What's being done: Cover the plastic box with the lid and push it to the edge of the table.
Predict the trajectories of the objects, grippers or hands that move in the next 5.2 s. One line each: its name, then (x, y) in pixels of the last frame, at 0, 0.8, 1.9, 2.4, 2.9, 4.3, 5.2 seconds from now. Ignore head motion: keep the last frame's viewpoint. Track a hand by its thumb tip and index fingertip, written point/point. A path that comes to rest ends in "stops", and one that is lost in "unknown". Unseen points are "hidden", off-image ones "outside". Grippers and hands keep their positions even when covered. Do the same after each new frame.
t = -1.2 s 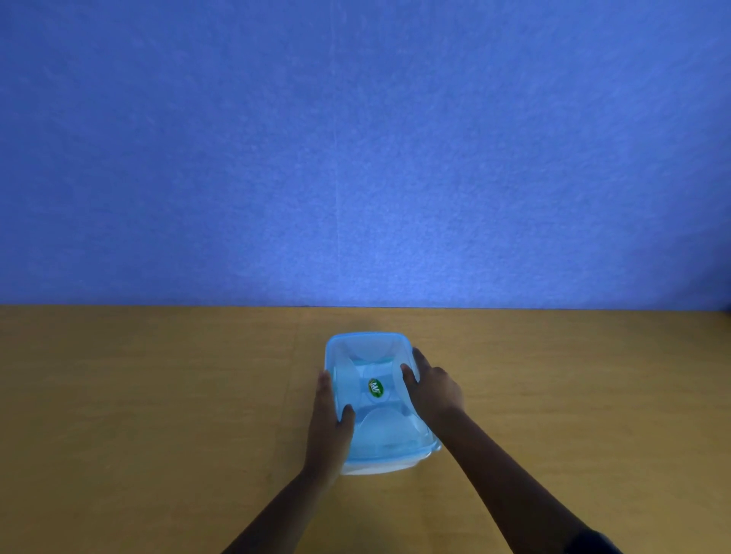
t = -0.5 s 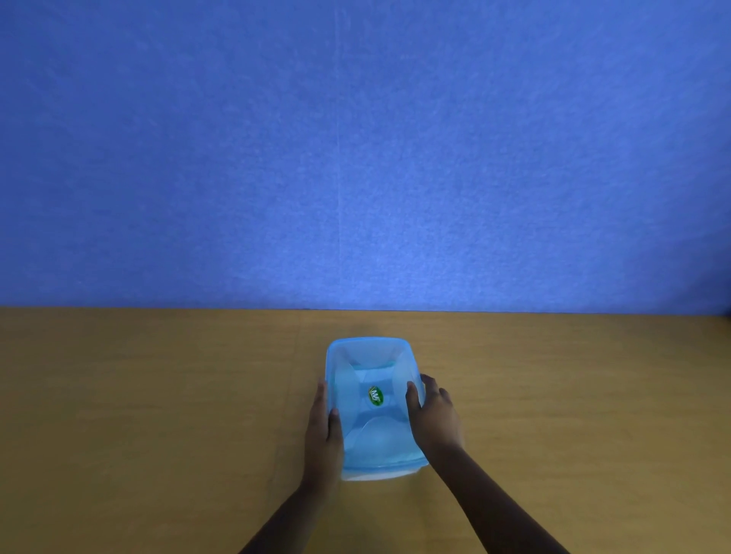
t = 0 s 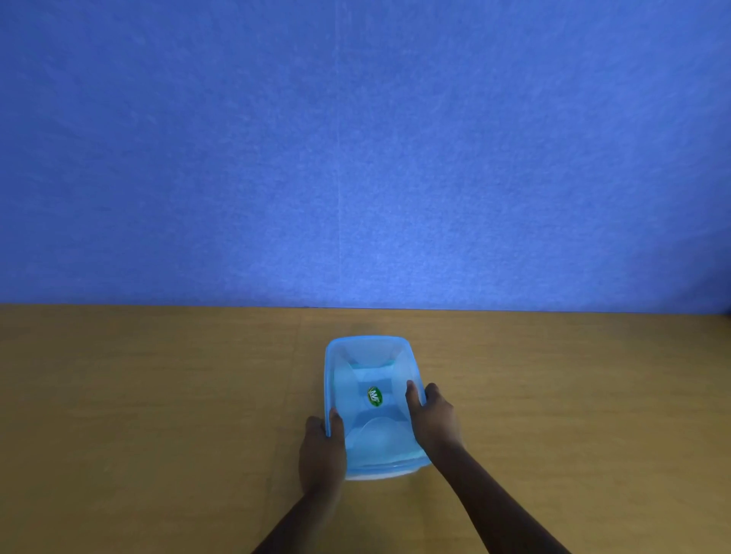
blue translucent lid with green sticker: (375, 402) (377, 417) (378, 426) stops
clear plastic box: (375, 415) (377, 424) (378, 430) stops
left hand: (330, 409)/(329, 432) (328, 382)/(324, 404) (328, 357)/(321, 385) (334, 350)/(332, 375) (331, 354)/(334, 376) (332, 354)/(330, 385) (333, 414)/(328, 437)
right hand: (410, 382)/(418, 404) (415, 392)/(413, 421) (406, 361)/(407, 394) (411, 363)/(411, 398) (409, 362)/(415, 393) (401, 354)/(412, 377) (407, 371)/(417, 406)

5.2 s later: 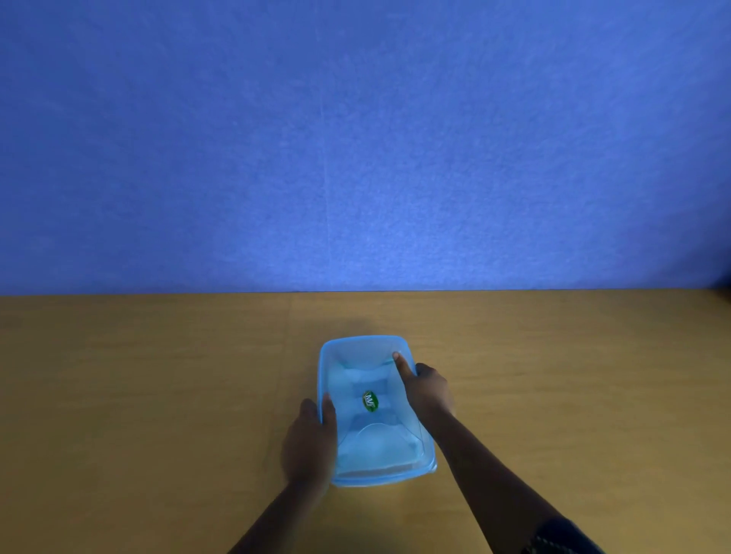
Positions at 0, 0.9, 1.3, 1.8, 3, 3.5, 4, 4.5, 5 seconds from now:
blue translucent lid with green sticker: (372, 408) (372, 406) (372, 406) (369, 411) (272, 338) (257, 317) (250, 315) stops
clear plastic box: (372, 414) (372, 416) (372, 417) (370, 424) (274, 358) (257, 333) (251, 328) stops
left hand: (324, 397)/(320, 420) (319, 408)/(316, 431) (320, 409)/(318, 430) (315, 412)/(321, 443) (203, 353)/(225, 359) (191, 330)/(213, 335) (190, 327)/(214, 338) (194, 335)/(211, 338) (193, 325)/(205, 326)
right hand: (398, 352)/(408, 387) (418, 411)/(421, 445) (420, 410)/(419, 443) (422, 413)/(414, 440) (332, 338)/(303, 367) (300, 314)/(293, 349) (280, 333)/(295, 343) (275, 335)/(292, 340) (275, 329)/(290, 337)

